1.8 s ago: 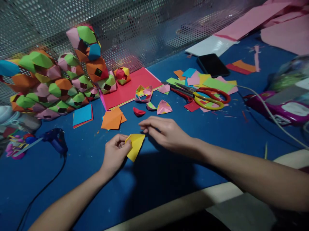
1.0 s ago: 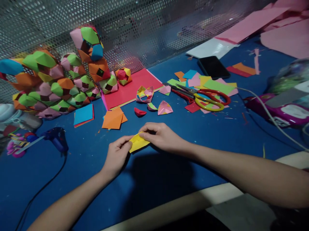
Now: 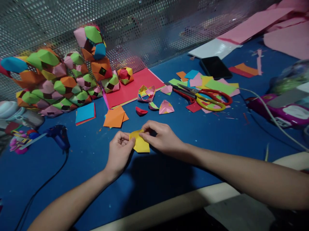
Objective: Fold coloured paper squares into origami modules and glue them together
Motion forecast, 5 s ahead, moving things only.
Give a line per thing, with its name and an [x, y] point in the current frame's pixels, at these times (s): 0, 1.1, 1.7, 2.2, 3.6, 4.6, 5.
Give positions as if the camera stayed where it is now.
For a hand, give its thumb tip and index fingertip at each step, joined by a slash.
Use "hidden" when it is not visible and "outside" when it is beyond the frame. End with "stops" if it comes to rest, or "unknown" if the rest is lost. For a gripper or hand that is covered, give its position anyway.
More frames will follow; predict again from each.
yellow origami paper: [140, 143] [141, 146] [141, 148] [144, 152] [137, 139] [136, 142] [138, 143]
left hand: [136, 138]/[130, 141] [137, 139]/[136, 138] [138, 140]/[138, 142] [141, 143]/[142, 146] [137, 138]/[132, 135] [138, 139]/[135, 138] [139, 139]/[139, 138]
right hand: [143, 135]/[143, 135] [140, 137]/[140, 139] [141, 139]/[138, 140] [139, 141]/[139, 143] [143, 137]/[140, 135] [141, 139]/[139, 138] [142, 137]/[142, 138]

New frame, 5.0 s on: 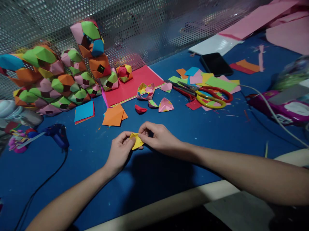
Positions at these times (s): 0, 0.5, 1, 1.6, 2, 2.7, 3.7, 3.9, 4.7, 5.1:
left hand: [137, 138]/[138, 136] [139, 138]/[137, 139] [141, 140]/[139, 143] [138, 138]/[137, 139] [137, 137]/[135, 137] [133, 137]/[132, 138] [136, 136]/[137, 133] stops

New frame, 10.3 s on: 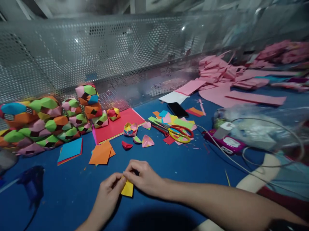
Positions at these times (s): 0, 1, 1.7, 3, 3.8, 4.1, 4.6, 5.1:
yellow origami paper: [127, 189] [128, 183] [128, 184] [124, 184] stops
red folded origami module: [127, 146] [127, 146] [127, 146] [127, 146] [127, 146] [127, 146] [127, 146] [129, 154]
left hand: [127, 179]/[129, 184] [125, 178]/[128, 180] [129, 182]/[128, 182] [122, 185]/[125, 180] [121, 183]/[124, 180] [123, 182]/[126, 180] [125, 180]/[127, 180] [125, 178]/[126, 176]
right hand: [125, 174]/[127, 179] [127, 175]/[132, 179] [129, 180]/[132, 181] [127, 180]/[134, 186] [137, 138]/[138, 141] [147, 140]/[144, 139] [147, 142]/[143, 137] [137, 171]/[131, 164]

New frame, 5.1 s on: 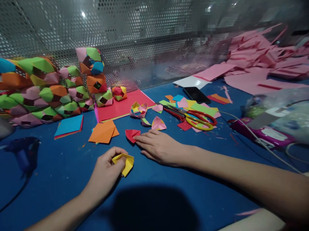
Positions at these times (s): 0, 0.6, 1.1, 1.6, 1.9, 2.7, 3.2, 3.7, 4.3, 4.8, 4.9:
yellow origami paper: [126, 164] [125, 159] [126, 159] [123, 157] [123, 156] [128, 161] [129, 160] [128, 156] [127, 158] [129, 164] [127, 162]
red folded origami module: [132, 135] [137, 149] [138, 149] [142, 141] [141, 140] [139, 144] [135, 150] [135, 150] [136, 156] [133, 155] [132, 155]
left hand: [127, 158]/[128, 156] [126, 155]/[126, 153] [127, 155]/[127, 153] [126, 154]/[124, 151] [125, 154]/[124, 151] [130, 157]/[127, 155] [132, 160]/[134, 147] [128, 158]/[131, 147] [133, 157]/[135, 153] [131, 156]/[131, 152] [130, 155]/[129, 153]
right hand: [142, 152]/[135, 144] [140, 147]/[138, 143] [139, 146]/[139, 149] [145, 139]/[144, 143] [145, 138]/[145, 143] [143, 143]/[141, 145] [139, 149]/[137, 145] [139, 150]/[140, 146] [135, 156]/[139, 155] [135, 156]/[135, 157] [134, 156]/[136, 158]

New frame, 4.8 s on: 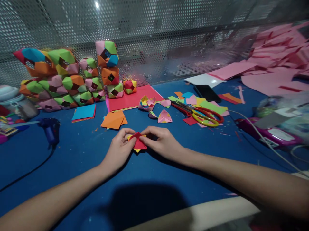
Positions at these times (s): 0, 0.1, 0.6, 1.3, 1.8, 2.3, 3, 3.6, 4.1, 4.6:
yellow origami paper: [136, 144] [134, 142] [135, 137] [144, 150] [140, 146] [138, 145] [138, 149] [137, 148] [136, 140] [138, 136]
red folded origami module: [139, 141] [138, 141] [137, 143] [139, 148] [138, 144] [138, 140] [137, 143] [136, 144] [138, 145] [139, 144]
left hand: [138, 137]/[138, 135] [138, 137]/[136, 136] [138, 137]/[137, 137] [140, 142]/[142, 143] [138, 141]/[139, 137] [139, 140]/[141, 138] [136, 143]/[142, 144] [134, 141]/[139, 142] [136, 143]/[137, 144] [137, 139]/[141, 137]
right hand: [141, 138]/[141, 139] [141, 138]/[142, 141] [140, 139]/[141, 142] [141, 139]/[141, 143] [141, 137]/[142, 140] [142, 137]/[143, 142] [140, 142]/[144, 147] [141, 141]/[145, 147] [141, 144]/[147, 149] [143, 139]/[145, 146]

